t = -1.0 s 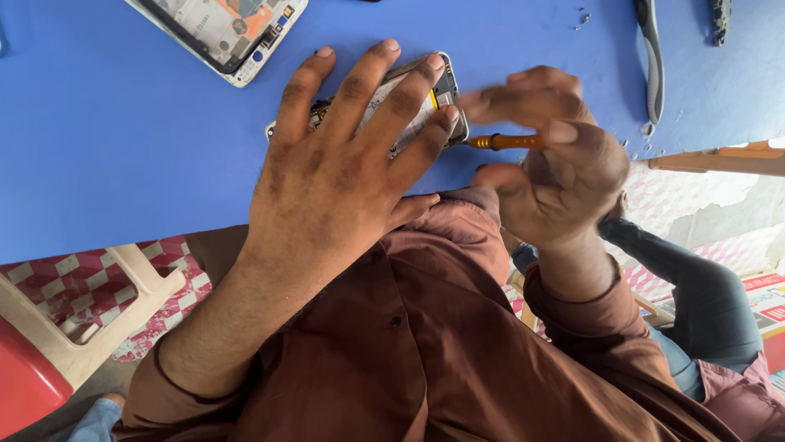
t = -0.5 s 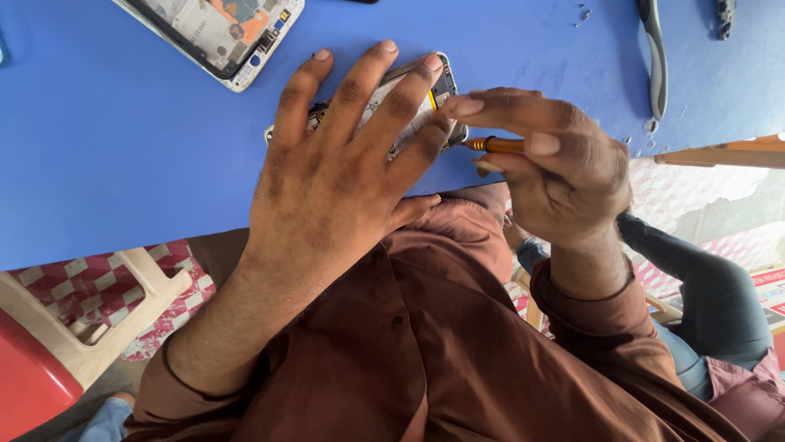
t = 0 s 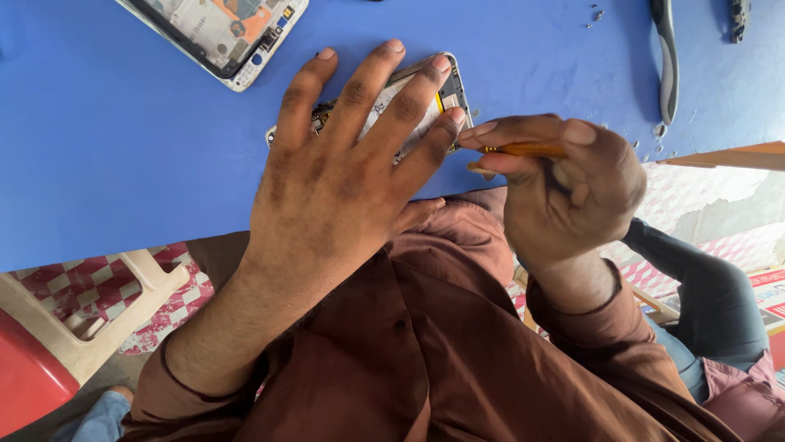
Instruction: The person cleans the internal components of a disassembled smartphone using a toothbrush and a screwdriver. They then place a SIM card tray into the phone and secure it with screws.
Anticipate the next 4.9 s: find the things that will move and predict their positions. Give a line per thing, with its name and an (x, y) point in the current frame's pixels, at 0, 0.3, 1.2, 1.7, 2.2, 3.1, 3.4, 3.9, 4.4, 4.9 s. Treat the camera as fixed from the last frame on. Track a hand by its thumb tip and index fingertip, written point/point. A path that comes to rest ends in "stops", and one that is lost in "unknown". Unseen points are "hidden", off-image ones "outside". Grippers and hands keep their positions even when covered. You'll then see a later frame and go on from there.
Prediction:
orange precision screwdriver: (518, 150) (516, 153) (511, 168) (512, 180) (515, 155) (507, 172) (512, 165) (532, 167) (676, 26) (649, 23)
opened smartphone with white battery: (381, 112) (382, 112) (379, 113) (378, 119) (374, 111) (374, 116) (374, 118) (376, 117) (401, 124) (402, 126)
left hand: (444, 206)/(446, 112) (439, 204)/(443, 116) (443, 195)/(440, 115) (432, 205)/(442, 120) (439, 205)/(440, 113) (439, 209)/(444, 117) (436, 212)/(436, 119) (438, 208)/(444, 117) (437, 215)/(462, 120) (441, 214)/(469, 114)
right hand: (511, 139)/(570, 113) (512, 145)/(568, 124) (504, 156)/(563, 150) (485, 190)/(514, 188) (507, 147)/(531, 138) (488, 188)/(518, 176) (505, 147)/(527, 156) (518, 151)/(591, 140) (737, 9)/outside outside

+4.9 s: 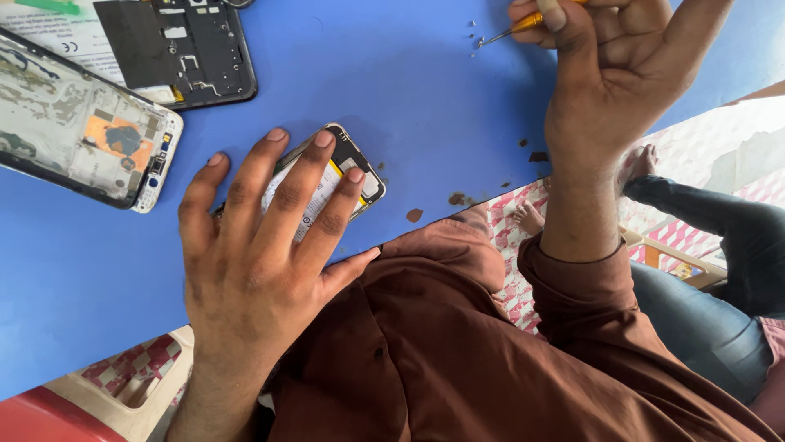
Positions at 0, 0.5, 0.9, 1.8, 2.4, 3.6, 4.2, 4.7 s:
orange precision screwdriver: (535, 20) (536, 21) (571, 60) (403, 91) (386, 97) (420, 78) (419, 49) (403, 87)
opened smartphone with white battery: (304, 189) (306, 189) (296, 190) (292, 187) (288, 187) (281, 190) stops
left hand: (374, 255)/(356, 167) (375, 254)/(352, 171) (376, 255)/(346, 184) (371, 238)/(333, 183) (367, 233)/(330, 183) (346, 218)/(326, 181) (345, 218)/(326, 184) (364, 243)/(324, 188)
right hand: outside outside (540, 58)/(695, 3) (386, 80)/(461, 18) (371, 93)/(420, 47) (392, 74)/outside (385, 54)/outside (390, 78)/(472, 20)

